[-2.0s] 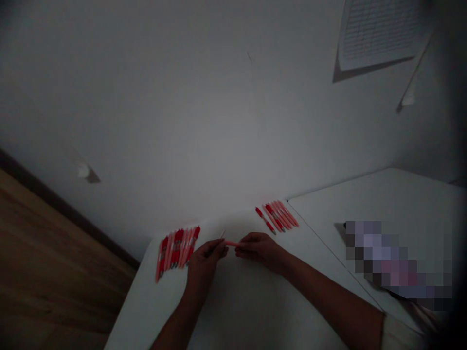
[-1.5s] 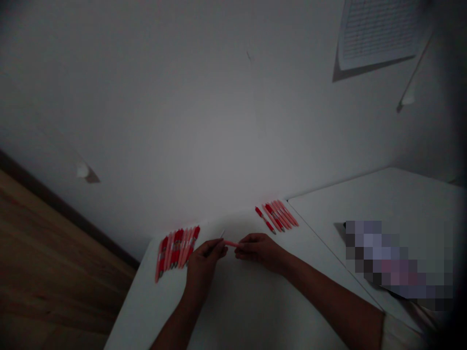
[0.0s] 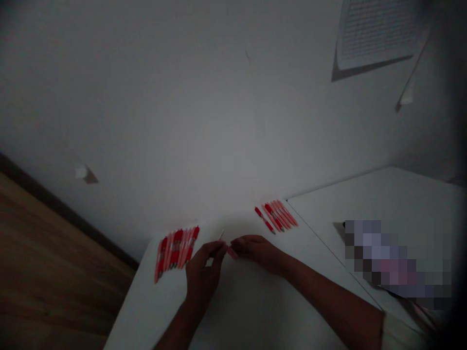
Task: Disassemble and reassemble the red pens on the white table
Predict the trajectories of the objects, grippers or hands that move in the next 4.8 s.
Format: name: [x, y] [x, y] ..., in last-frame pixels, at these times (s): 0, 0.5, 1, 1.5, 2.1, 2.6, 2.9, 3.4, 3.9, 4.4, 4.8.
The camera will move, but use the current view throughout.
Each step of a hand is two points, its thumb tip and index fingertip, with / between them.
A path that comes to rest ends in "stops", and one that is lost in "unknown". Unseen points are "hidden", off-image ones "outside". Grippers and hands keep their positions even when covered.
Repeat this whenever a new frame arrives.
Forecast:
pink pen upper barrel: [233, 253] [232, 243] [240, 232] [239, 232] [239, 234] [238, 233] [238, 233] [238, 234] [232, 241] [231, 243] [230, 245]
thin white ink refill: [221, 236] [221, 236] [221, 236] [221, 236] [209, 245] [206, 241] [205, 236] [202, 237] [196, 236] [203, 237] [209, 239]
left hand: [223, 250]/[222, 245] [214, 244]/[214, 239] [210, 246]/[209, 239] [210, 251]/[211, 244] [205, 260]/[206, 253] [208, 248]/[209, 248] [212, 243]/[208, 233] [209, 240]/[208, 233] [189, 236]/[191, 236] [198, 236]/[202, 237] [205, 236]/[210, 236]
right hand: [238, 241]/[233, 244] [237, 250]/[232, 247] [242, 236]/[241, 234] [241, 237]/[241, 235] [241, 238]/[240, 236] [239, 240]/[240, 237] [240, 240]/[240, 237] [240, 241]/[239, 238] [236, 247]/[234, 246] stops

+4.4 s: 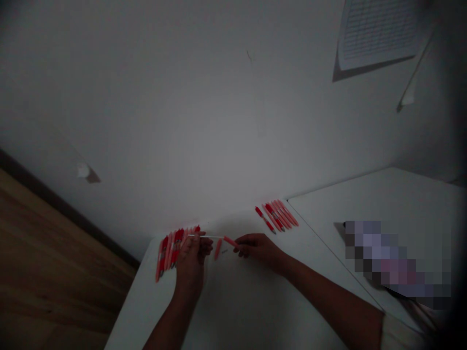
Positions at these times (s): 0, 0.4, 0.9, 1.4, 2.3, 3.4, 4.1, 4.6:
thin white ink refill: [206, 236] [211, 238] [216, 240] [216, 240] [221, 242] [227, 232] [230, 228] [229, 227]
left hand: [199, 235]/[203, 236] [207, 236]/[211, 236] [214, 239]/[219, 239] [214, 239]/[215, 237] [215, 239]/[218, 244] [216, 240]/[217, 238] [222, 251]/[224, 249] [216, 263]/[223, 258]

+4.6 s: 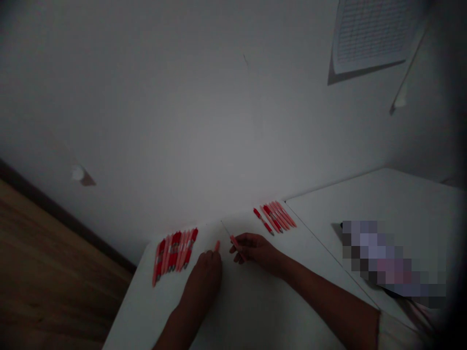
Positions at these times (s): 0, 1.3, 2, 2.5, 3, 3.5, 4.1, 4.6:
pink pen upper barrel: [237, 247] [234, 255] [234, 255] [234, 255] [234, 255] [234, 257] [234, 259] [237, 250]
thin white ink refill: [227, 230] [221, 245] [220, 245] [220, 245] [220, 246] [220, 249] [222, 252] [226, 237]
small metal pen spring: hidden [210, 238] [212, 240] [211, 240] [212, 242] [212, 245] [217, 237] [220, 230]
left hand: [215, 266]/[221, 261] [204, 238]/[203, 237] [209, 239]/[208, 240] [206, 238]/[206, 239] [210, 239]/[210, 242] [213, 242]/[211, 245] [216, 243]/[217, 244] [220, 251]/[215, 249]
right hand: [237, 248]/[233, 244] [233, 259]/[230, 257] [233, 259]/[230, 257] [233, 259]/[230, 257] [233, 259]/[229, 257] [233, 262]/[227, 257] [233, 263]/[227, 260] [236, 250]/[231, 246]

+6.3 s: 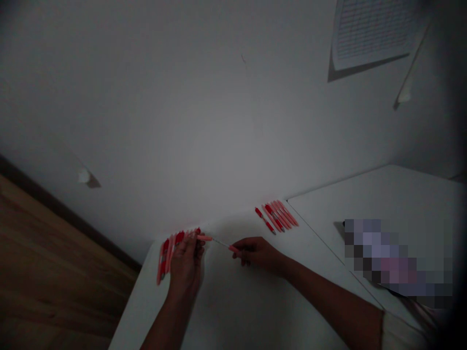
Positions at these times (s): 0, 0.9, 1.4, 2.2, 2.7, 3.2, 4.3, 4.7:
pink pen upper barrel: [237, 252] [237, 252] [236, 251] [236, 252] [243, 244] [248, 233] stops
pink pen grip section: [204, 238] [214, 243] [221, 245] [223, 246] [227, 243] [233, 244] stops
left hand: [197, 234]/[198, 233] [207, 237]/[209, 237] [214, 240]/[216, 240] [217, 241]/[218, 241] [216, 241]/[218, 238] [227, 249]/[228, 249] [226, 245]/[229, 251] [229, 249]/[230, 255]
right hand: [236, 255]/[230, 251] [235, 256]/[230, 251] [235, 257]/[230, 252] [235, 257]/[230, 251] [240, 244]/[241, 243] [247, 230]/[246, 232] stops

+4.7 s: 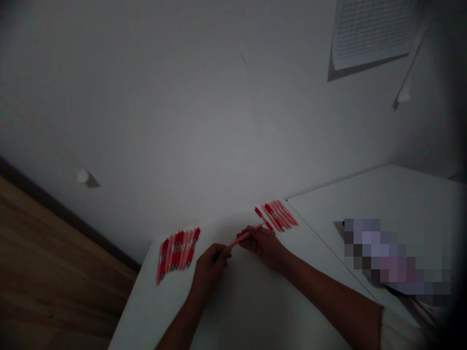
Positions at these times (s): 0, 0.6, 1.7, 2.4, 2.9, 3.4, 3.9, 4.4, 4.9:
pink pen upper barrel: [250, 233] [251, 232] [250, 232] [250, 232] [250, 232] [250, 232] [250, 232] [250, 229] [228, 247]
pink pen grip section: [232, 245] [234, 244] [234, 245] [234, 246] [233, 246] [233, 246] [234, 245] [235, 249] [241, 278]
left hand: [229, 249]/[230, 255] [228, 248]/[231, 257] [231, 251]/[230, 254] [230, 249]/[230, 256] [231, 251]/[230, 254] [230, 251]/[230, 254] [230, 251]/[231, 255] [232, 251]/[233, 256] [230, 247]/[221, 232]
right hand: [249, 227]/[245, 233] [248, 226]/[245, 233] [247, 227]/[244, 234] [247, 228]/[244, 234] [247, 228]/[244, 234] [247, 228]/[243, 234] [247, 228]/[243, 234] [241, 237]/[237, 239] [231, 264]/[234, 273]

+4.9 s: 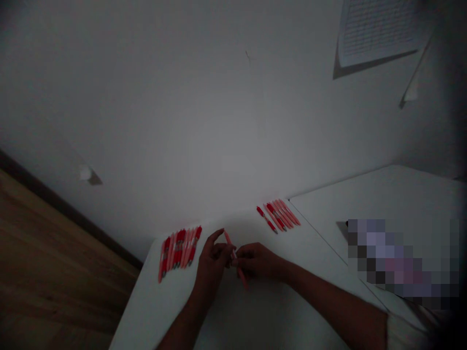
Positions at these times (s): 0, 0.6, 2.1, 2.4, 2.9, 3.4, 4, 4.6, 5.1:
pink pen upper barrel: [230, 245] [226, 244] [225, 245] [226, 246] [225, 245] [247, 214] [265, 208] stops
pink pen grip section: [242, 277] [240, 274] [241, 273] [242, 274] [240, 272] [256, 231] hidden hidden hidden
left hand: [231, 246]/[223, 231] [228, 245]/[219, 232] [227, 244]/[218, 231] [227, 245]/[220, 234] [227, 243]/[219, 233] [224, 240]/[216, 229] [226, 243]/[224, 233] [228, 244]/[226, 234] [227, 243]/[228, 240]
right hand: [233, 263]/[236, 271] [233, 268]/[237, 278] [232, 266]/[238, 272] [233, 266]/[238, 271] [233, 265]/[237, 269] [252, 229]/[254, 230] [270, 217]/[269, 217] [270, 217]/[269, 215] [262, 219]/[265, 224]

